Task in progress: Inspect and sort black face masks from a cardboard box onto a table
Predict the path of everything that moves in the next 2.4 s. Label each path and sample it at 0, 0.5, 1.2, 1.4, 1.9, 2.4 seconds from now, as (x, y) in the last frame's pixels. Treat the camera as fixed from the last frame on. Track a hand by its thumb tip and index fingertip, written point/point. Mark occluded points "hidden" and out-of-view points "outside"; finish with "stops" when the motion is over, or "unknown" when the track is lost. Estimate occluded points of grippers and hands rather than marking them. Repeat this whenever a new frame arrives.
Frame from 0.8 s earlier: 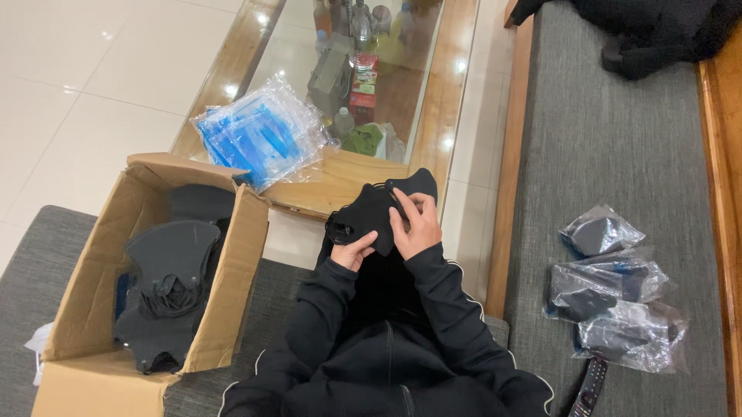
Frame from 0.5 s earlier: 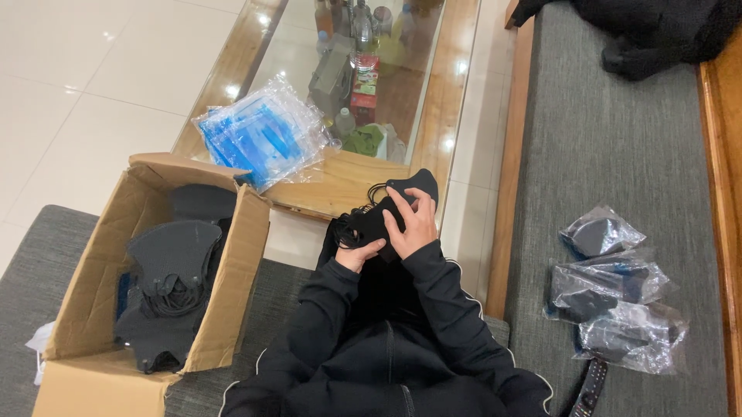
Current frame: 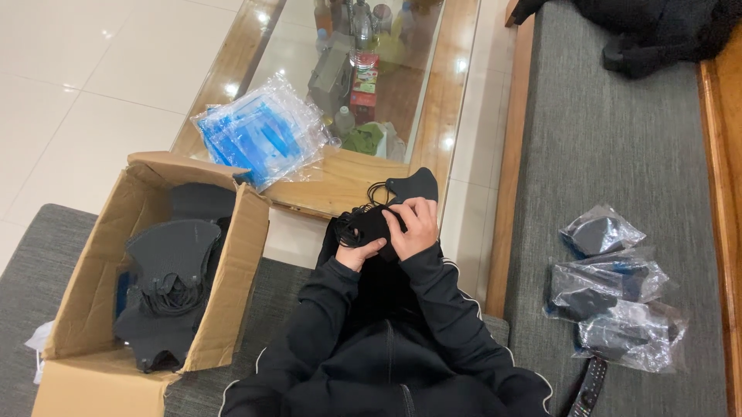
stack of black face masks: (363, 226) (355, 220) (356, 219) (356, 218) (349, 211) (347, 211)
left hand: (391, 239)/(376, 221) (379, 231)/(366, 216) (381, 234)/(365, 213) (374, 231)/(363, 213) (361, 226)/(355, 213) (360, 227)/(354, 210)
right hand: (384, 209)/(390, 211) (379, 225)/(377, 216) (389, 221)/(386, 215) (393, 216)/(392, 212) (426, 206)/(431, 202) (427, 207)/(437, 198)

